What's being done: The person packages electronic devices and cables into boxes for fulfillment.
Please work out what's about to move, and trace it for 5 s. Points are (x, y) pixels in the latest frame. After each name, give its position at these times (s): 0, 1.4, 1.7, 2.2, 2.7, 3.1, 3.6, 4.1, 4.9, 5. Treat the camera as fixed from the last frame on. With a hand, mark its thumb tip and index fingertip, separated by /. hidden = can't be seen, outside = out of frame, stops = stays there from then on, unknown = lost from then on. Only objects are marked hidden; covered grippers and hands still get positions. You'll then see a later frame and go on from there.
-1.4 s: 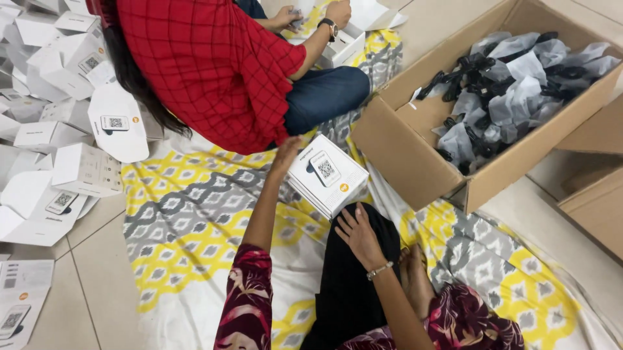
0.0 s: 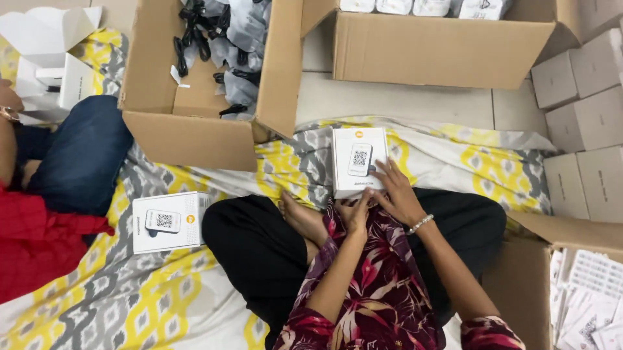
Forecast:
white product box: (359, 162) (360, 169) (360, 175) (353, 164) stops
plastic-wrapped QR device: (481, 9) (481, 9) (481, 9) (481, 9) (481, 9) (481, 9) (481, 9) (472, 14) (479, 22) (483, 12)
left hand: (370, 192)/(346, 193) (375, 205)/(362, 170) (373, 216)/(350, 186) (372, 210)/(351, 182) (374, 207)/(353, 194) (372, 209)/(352, 192) (403, 161)/(397, 155) (419, 187)/(416, 158) (415, 186)/(415, 150) (417, 187)/(417, 150)
right hand: (372, 187)/(376, 166) (386, 171)/(384, 169) (396, 140)/(398, 135) (364, 179)/(344, 151) (362, 176)/(356, 157) (354, 180)/(355, 168) (403, 128)/(399, 122) (474, 25)/(476, 10) (488, 33)/(484, 22) (499, 27)/(499, 7)

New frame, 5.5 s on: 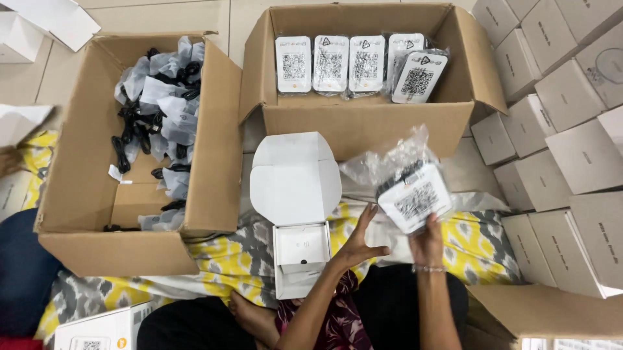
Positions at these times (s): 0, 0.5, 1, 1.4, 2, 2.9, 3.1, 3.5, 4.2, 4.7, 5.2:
plastic-wrapped QR device: (412, 196) (315, 296) outside (318, 335) (316, 332) (312, 327) (316, 273) (312, 257) (311, 267) (311, 264) (303, 250)
left hand: (389, 253)/(369, 203) (301, 295)/(295, 270) (300, 342)/(302, 331) (290, 326)/(294, 296) (286, 311)/(298, 306) (294, 324)/(285, 305) (296, 280)/(293, 276) (299, 263)/(292, 262) (294, 305)/(294, 266) (299, 295)/(296, 255) (370, 311)/(375, 279)
right hand: (434, 212)/(426, 203) (344, 307)/(346, 271) (325, 346)/(324, 337) (334, 321)/(335, 318) (341, 306)/(333, 300) (323, 328)/(327, 312) (328, 271)/(336, 271) (322, 261)/(336, 255) (332, 296)/(327, 255) (331, 293)/(316, 245) (417, 299)/(423, 274)

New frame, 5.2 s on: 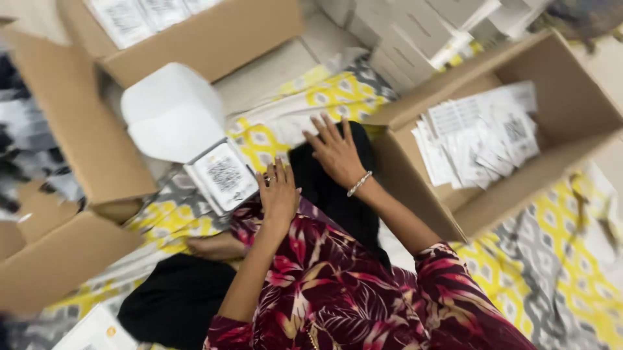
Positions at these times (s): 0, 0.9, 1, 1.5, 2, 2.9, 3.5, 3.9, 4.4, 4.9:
QR code card: (515, 130) (515, 130) (515, 130) (520, 131) (526, 120) (268, 188) (224, 187) (227, 183) (229, 181) (245, 195)
left hand: (297, 191)/(286, 165) (439, 201)/(433, 182) (440, 201)/(433, 181) (442, 201)/(436, 179) (444, 201)/(443, 179) (250, 212)/(253, 208) (207, 213)/(200, 210) (229, 214)/(208, 202) (223, 215)/(202, 202) (152, 160)/(110, 168)
right hand: (316, 156)/(306, 132) (497, 149)/(527, 144) (497, 150)/(524, 146) (500, 158)/(525, 139) (515, 140)/(520, 136) (285, 201)/(282, 186) (233, 188)/(234, 173) (233, 186)/(235, 176) (237, 169)/(240, 166) (202, 117)/(207, 110)

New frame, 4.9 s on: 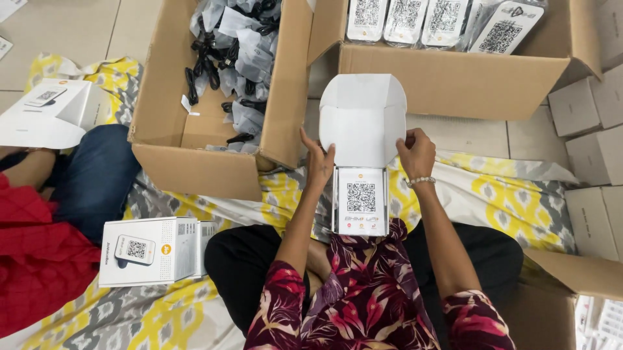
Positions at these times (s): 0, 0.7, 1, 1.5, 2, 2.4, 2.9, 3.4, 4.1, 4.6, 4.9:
white product box: (361, 190) (368, 203) (368, 199) (368, 197) (369, 198) (370, 197) (366, 199) (366, 189) (359, 201) (360, 204) (366, 243)
left hand: (334, 145)/(300, 127) (341, 210)/(339, 202) (342, 208)/(338, 205) (334, 202)/(330, 202) (344, 209)/(340, 204) (345, 207)/(340, 196) (362, 238)/(330, 206) (354, 216)/(336, 205) (348, 225)/(331, 206) (343, 222)/(332, 204) (328, 231)/(313, 224)
right hand: (399, 140)/(406, 136) (391, 207)/(396, 205) (392, 205)/(398, 203) (393, 205)/(397, 202) (392, 207)/(396, 204) (391, 208)/(395, 201) (417, 179)/(416, 170) (362, 178)/(374, 147) (358, 203)/(384, 173) (380, 218)/(386, 198) (405, 239)/(401, 231)

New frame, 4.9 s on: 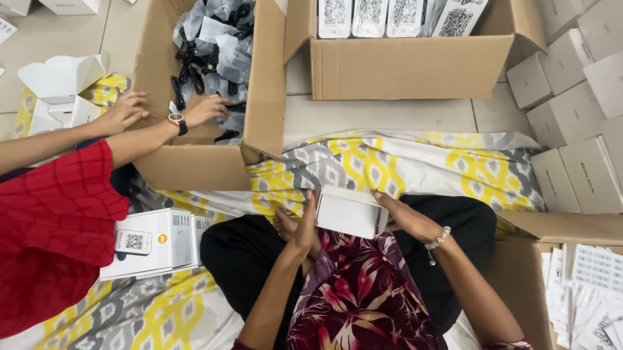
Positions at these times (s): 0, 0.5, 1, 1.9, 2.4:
white product box: (349, 211) (348, 186) (345, 194) (406, 199) (561, 233)
left hand: (310, 198)/(298, 198) (323, 182)/(316, 172) (321, 220)/(328, 185) (366, 206)/(378, 210) (522, 229)/(506, 188)
right hand: (379, 195)/(378, 193) (373, 182)/(384, 166) (362, 220)/(368, 189) (424, 250)/(413, 244) (547, 287)/(576, 259)

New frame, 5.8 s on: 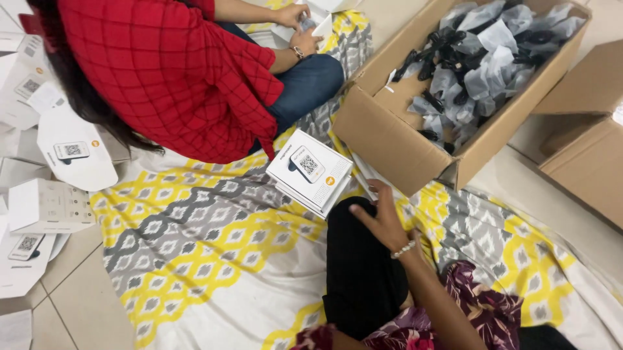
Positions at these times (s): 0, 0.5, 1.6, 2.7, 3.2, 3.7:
white product box: (310, 168) (318, 171) (540, 272) (550, 262) (553, 270) (545, 273)
right hand: (355, 209)/(370, 182) (327, 208)/(356, 166) (541, 288)/(595, 280) (577, 288)/(569, 283) (617, 287)/(600, 284) (602, 297)/(590, 289)

